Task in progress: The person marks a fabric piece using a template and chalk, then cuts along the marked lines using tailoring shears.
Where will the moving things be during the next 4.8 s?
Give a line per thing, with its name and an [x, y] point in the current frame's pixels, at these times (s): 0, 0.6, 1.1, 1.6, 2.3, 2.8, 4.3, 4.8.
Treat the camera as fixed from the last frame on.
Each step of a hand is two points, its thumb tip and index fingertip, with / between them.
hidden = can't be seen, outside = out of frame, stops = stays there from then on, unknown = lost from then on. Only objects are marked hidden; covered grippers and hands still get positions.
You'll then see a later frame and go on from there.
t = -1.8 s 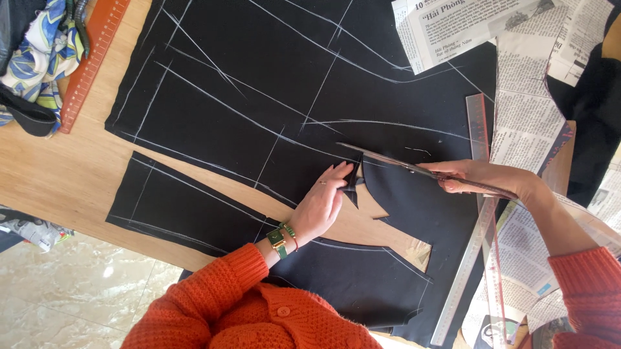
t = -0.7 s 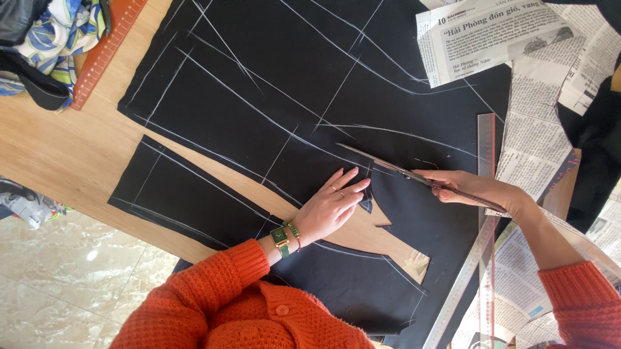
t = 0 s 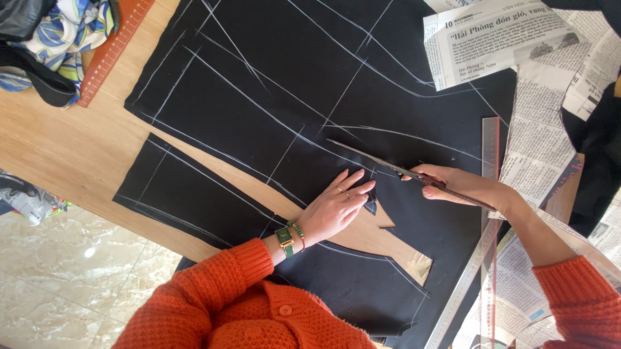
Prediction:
tailoring shears with reddish-brown handles: [413, 175] [391, 167] [378, 165] [360, 162] [334, 148] [312, 131] [260, 96] [271, 97]
left hand: [362, 206]/[366, 201] [362, 206]/[365, 201] [361, 205]/[365, 201] [361, 205]/[365, 201] [359, 204]/[361, 200] [358, 206]/[359, 202] [356, 216]/[360, 208] [190, 84]/[156, 46]
right hand: [420, 190]/[403, 184] [391, 175]/[397, 177] [379, 170]/[389, 188] [358, 162]/[369, 182] [329, 147]/[343, 170] [306, 134]/[324, 158] [246, 96]/[278, 123] [264, 99]/[285, 127]

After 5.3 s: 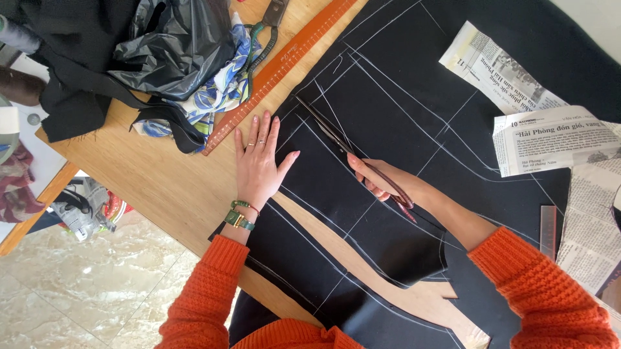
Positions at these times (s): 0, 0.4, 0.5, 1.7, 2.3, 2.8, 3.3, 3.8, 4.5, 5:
tailoring shears with reddish-brown handles: [355, 158] [355, 158] [351, 153] [404, 315] [275, 293] [222, 305] [181, 299] [183, 240] [183, 229] [192, 228]
black chalk-marked fabric panel: [340, 193] [340, 193] [340, 193] [340, 193] [351, 201] [344, 205] [335, 206] stops
left hand: [297, 153]/[277, 119] [298, 151]/[278, 118] [298, 151]/[278, 118] [294, 152]/[269, 118] [260, 143]/[236, 146] [250, 156]/[222, 152] [236, 168]/[211, 167] [229, 164]/[226, 167] stops
right hand: [349, 158]/[358, 182] [348, 156]/[359, 180] [344, 151]/[355, 177] [396, 335]/[395, 345] [257, 309]/[263, 299] [196, 329]/[219, 299] [170, 321]/[183, 277] [179, 248]/[177, 230] [177, 234]/[171, 225] [182, 231]/[172, 236]

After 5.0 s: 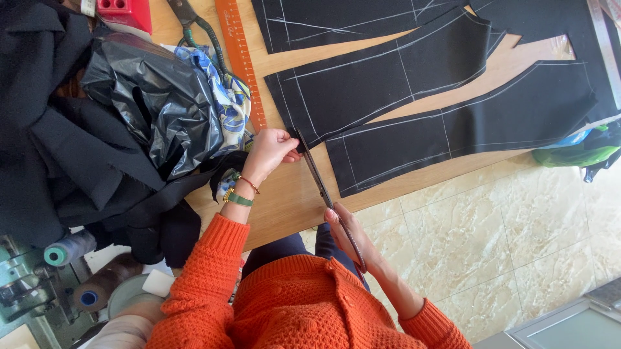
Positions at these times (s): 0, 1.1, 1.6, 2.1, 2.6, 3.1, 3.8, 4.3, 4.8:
tailoring shears with reddish-brown handles: [329, 204] [315, 180] [310, 169] [303, 150] [301, 149] [297, 142] [300, 143] [326, 161] [453, 184]
left hand: [298, 140]/[297, 145] [296, 139]/[295, 144] [295, 139]/[294, 144] [290, 135]/[288, 138] [265, 77]/[270, 64] [263, 77]/[269, 64] [264, 75]/[269, 62] [277, 77]/[269, 61] [366, 107]/[373, 95]
right hand: [328, 210]/[324, 223] [315, 181]/[303, 196] [310, 169]/[301, 187] [303, 148]/[293, 167] [301, 150]/[292, 169] [295, 141]/[287, 160] [293, 141]/[291, 163] [331, 167]/[318, 183] [482, 184]/[436, 187]

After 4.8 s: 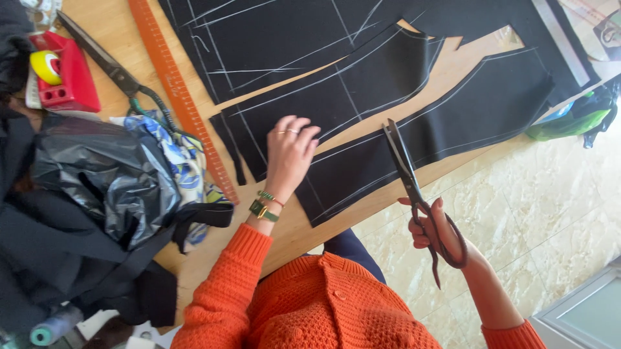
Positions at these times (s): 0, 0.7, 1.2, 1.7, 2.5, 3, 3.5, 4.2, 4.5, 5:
tailoring shears with reddish-brown handles: [414, 199] [426, 167] [426, 168] [423, 173] [378, 196] [375, 198] [452, 118] [427, 33] [438, 27] [519, 81]
black chalk-marked fabric panel: [328, 103] [328, 103] [328, 103] [328, 103] [328, 103] [328, 103] [328, 103] [332, 101] [337, 98] [407, 139]
left hand: [314, 139]/[317, 127] [353, 125]/[354, 120] [352, 125]/[355, 121] [352, 125]/[356, 121] [352, 124]/[357, 117] [352, 124]/[357, 118] [338, 132]/[351, 117] [326, 128]/[332, 113] [318, 133]/[327, 112] [379, 180]/[390, 160]
right hand: [438, 196]/[401, 202] [439, 171]/[418, 184] [435, 174]/[416, 178] [422, 183]/[421, 191] [392, 197]/[363, 209] [385, 199]/[360, 214] [437, 129]/[437, 135] [427, 54]/[438, 44] [439, 50]/[447, 38] [516, 101]/[523, 93]

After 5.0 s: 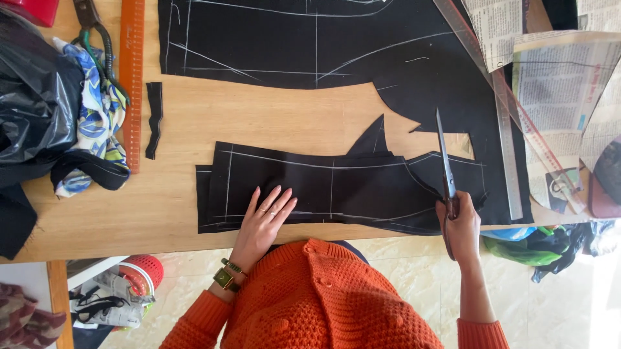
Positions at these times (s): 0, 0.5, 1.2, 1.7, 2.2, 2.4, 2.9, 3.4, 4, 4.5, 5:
tailoring shears with reddish-brown handles: [449, 186] [401, 168] [319, 139] [295, 152] [337, 184] [372, 168] [407, 166] [407, 146] [395, 127] [386, 118] [382, 111]
black chalk-marked fabric panel: [325, 189] [310, 183] [249, 172] [253, 180] [264, 197] [289, 186] [270, 153] [276, 164] stops
left hand: [279, 215]/[296, 200] [214, 188]/[231, 171] [231, 166]/[230, 142] [259, 172]/[263, 170] [227, 191]/[231, 182] [257, 151]/[253, 147] [311, 162]/[299, 158] [336, 157]/[316, 151] [330, 164]/[305, 154] [331, 163]/[302, 150] [331, 163]/[303, 148]
right hand: [439, 203]/[449, 199] [385, 183]/[402, 178] [315, 160]/[329, 148] [294, 177]/[304, 159] [349, 217]/[349, 197] [373, 198]/[376, 182] [401, 185]/[404, 176] [414, 149]/[400, 159] [393, 115]/[412, 141] [387, 111]/[407, 126] [389, 120]/[398, 119]

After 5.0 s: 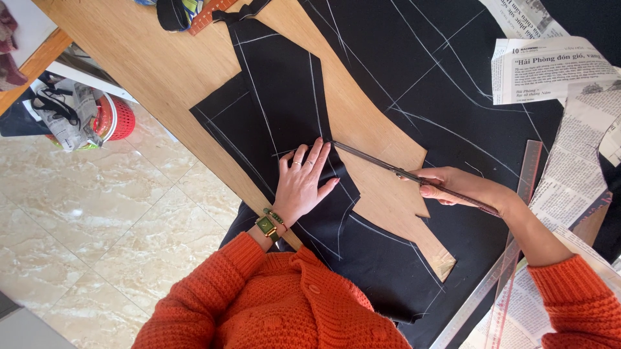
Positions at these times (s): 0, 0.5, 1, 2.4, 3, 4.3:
tailoring shears with reddish-brown handles: [414, 178] [411, 185] [403, 200] [331, 211] [319, 211] [400, 142]
black chalk-marked fabric panel: [292, 136] [292, 136] [292, 136] [289, 115] [285, 106] [297, 141]
left hand: [337, 178]/[329, 144] [338, 179]/[328, 144] [337, 182]/[327, 143] [316, 173]/[328, 138] [314, 176]/[326, 138] [289, 92]/[300, 80]
right hand: [413, 189]/[420, 196] [410, 193]/[401, 188] [397, 206]/[389, 201] [310, 225]/[337, 221] [304, 219]/[316, 226] [330, 190]/[367, 197]

